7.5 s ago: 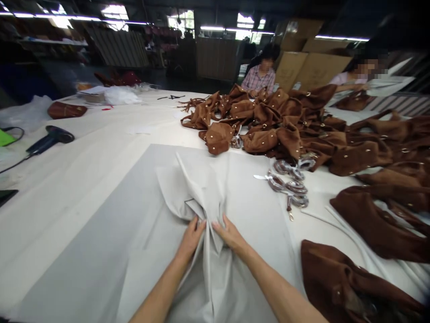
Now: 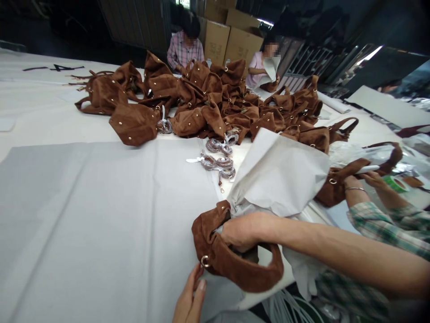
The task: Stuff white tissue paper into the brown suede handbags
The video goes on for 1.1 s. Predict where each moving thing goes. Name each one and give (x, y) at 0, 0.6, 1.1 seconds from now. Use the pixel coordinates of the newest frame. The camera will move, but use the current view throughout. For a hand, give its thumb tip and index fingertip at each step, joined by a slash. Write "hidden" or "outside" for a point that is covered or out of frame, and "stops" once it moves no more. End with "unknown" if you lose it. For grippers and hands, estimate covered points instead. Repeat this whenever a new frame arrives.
brown suede handbag: (222, 251) (235, 243) (235, 254)
white tissue paper sheet: (275, 179) (265, 184) (232, 179)
left hand: (199, 275)/(199, 262) (248, 208)/(241, 210) (233, 222)/(222, 217)
right hand: (226, 243)/(227, 243) (287, 249)/(281, 252) (249, 223)/(246, 222)

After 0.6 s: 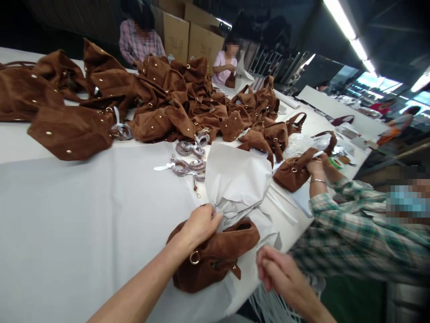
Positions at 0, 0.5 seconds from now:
brown suede handbag: (212, 257) (213, 270)
white tissue paper sheet: (236, 187) (203, 186)
left hand: (222, 214)/(216, 218) (208, 234)/(197, 230)
right hand: (262, 250)/(257, 255) (226, 230)/(222, 230)

